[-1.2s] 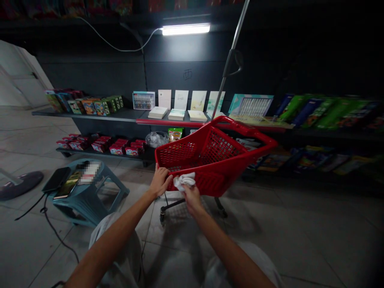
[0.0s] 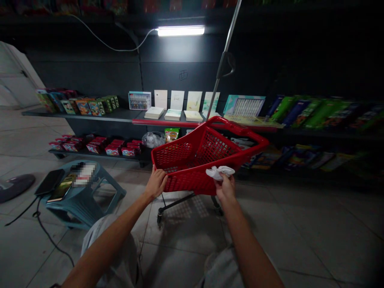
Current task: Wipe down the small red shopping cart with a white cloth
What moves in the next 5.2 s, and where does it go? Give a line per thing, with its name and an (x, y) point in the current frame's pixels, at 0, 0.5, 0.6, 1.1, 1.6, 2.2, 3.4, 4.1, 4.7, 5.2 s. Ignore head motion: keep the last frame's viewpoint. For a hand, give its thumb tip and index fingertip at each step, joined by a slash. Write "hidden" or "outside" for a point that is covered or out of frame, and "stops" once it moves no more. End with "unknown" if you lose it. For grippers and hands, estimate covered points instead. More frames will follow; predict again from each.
white cloth: (220, 172) (201, 176) (199, 178) (205, 173) (212, 172) (205, 174) (188, 177) (229, 170) (177, 183) (240, 177)
left hand: (167, 177)/(168, 179) (166, 176)/(168, 179) (166, 176)/(168, 179) (166, 176)/(167, 179) (166, 176)/(167, 179) (166, 176)/(167, 179) (166, 176)/(167, 178) (166, 176)/(167, 179) (169, 178)/(172, 169) (174, 180)/(176, 171)
right hand: (220, 172)/(225, 170) (199, 176)/(202, 173) (196, 178)/(199, 175) (205, 173)/(208, 171) (207, 172)/(209, 168) (200, 174)/(203, 170) (184, 177)/(188, 174) (225, 168)/(229, 165) (177, 178)/(177, 177) (236, 174)/(241, 174)

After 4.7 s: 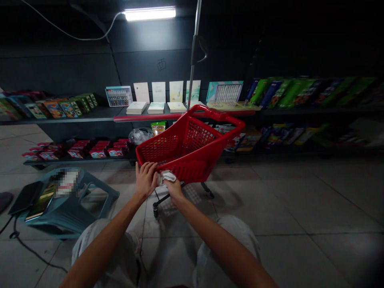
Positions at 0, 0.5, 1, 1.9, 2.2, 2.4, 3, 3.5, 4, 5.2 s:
small red shopping cart: (185, 150) (184, 150) (185, 148) (186, 150) (185, 150) (185, 150) (185, 152) (183, 155) (179, 157) (171, 167)
white cloth: (166, 177) (224, 162) (167, 179) (169, 181) (169, 182) (169, 178) (190, 153) (204, 148) (203, 146) (193, 160)
left hand: (156, 173)/(158, 164) (162, 175)/(162, 166) (162, 174)/(162, 167) (160, 173)/(162, 168) (159, 173)/(161, 167) (159, 173)/(161, 167) (157, 176)/(157, 171) (145, 169)/(149, 171) (137, 168)/(139, 174) (148, 168)/(147, 174)
right hand: (165, 173)/(165, 171) (221, 159)/(226, 159) (164, 175)/(163, 174) unknown

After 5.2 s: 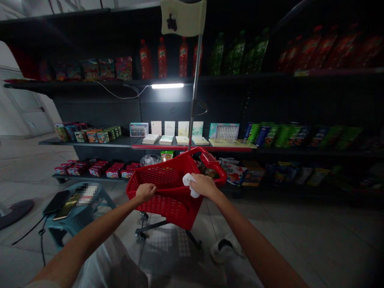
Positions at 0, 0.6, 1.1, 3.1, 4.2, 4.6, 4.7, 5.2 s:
small red shopping cart: (174, 188) (169, 185) (169, 186) (162, 181) (164, 182) (164, 180) (163, 179) (158, 180)
white cloth: (191, 183) (200, 183) (198, 181) (194, 166) (182, 166) (194, 163) (193, 163) (184, 167)
right hand: (193, 182)/(192, 179) (202, 180)/(200, 181) (199, 178)/(198, 181) (197, 164)/(197, 164) (184, 168)/(181, 168) (195, 164)/(195, 160) (195, 164)/(195, 161) (187, 167)/(187, 166)

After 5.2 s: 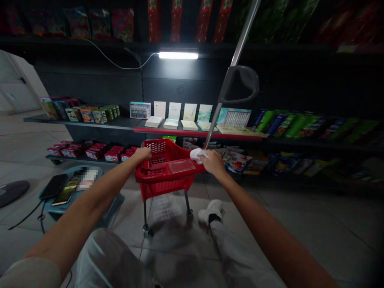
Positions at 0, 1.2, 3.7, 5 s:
white cloth: (197, 155) (181, 160) (188, 162) (181, 169)
right hand: (202, 155)/(200, 154) (184, 163)/(184, 161) (188, 166)/(189, 165) (183, 171)/(179, 169)

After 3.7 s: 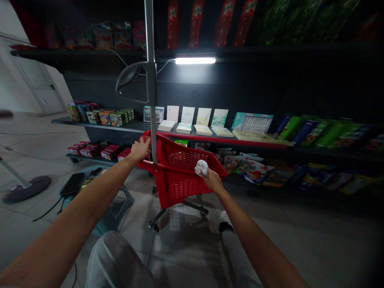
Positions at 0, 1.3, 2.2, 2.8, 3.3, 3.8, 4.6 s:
white cloth: (202, 168) (195, 175) (212, 180) (214, 177) (214, 179) (215, 180) (162, 163)
left hand: (151, 151)/(150, 139) (149, 146)/(148, 137) (147, 147)/(148, 137) (147, 148)/(140, 138) (146, 147)/(136, 139) (150, 146)/(141, 141) (152, 147)/(143, 142)
right hand: (202, 172)/(203, 171) (197, 178)/(193, 175) (212, 179)/(213, 178) (213, 180)/(214, 178) (216, 181)/(212, 178) (217, 179)/(214, 180) (164, 159)/(165, 164)

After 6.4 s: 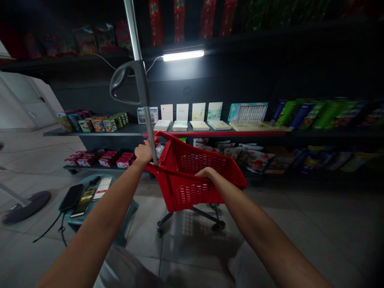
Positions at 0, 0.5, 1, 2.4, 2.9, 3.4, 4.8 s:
small red shopping cart: (192, 173) (194, 173) (193, 172) (178, 170) (177, 169) stops
white cloth: hidden (172, 164) (186, 170) (185, 170) (202, 173) (191, 172) (193, 170)
left hand: (156, 149)/(147, 148) (157, 149)/(148, 150) (140, 144)/(138, 139) (172, 166)/(167, 169) (173, 168)/(169, 169) (168, 167)/(165, 166) (169, 166)/(166, 166)

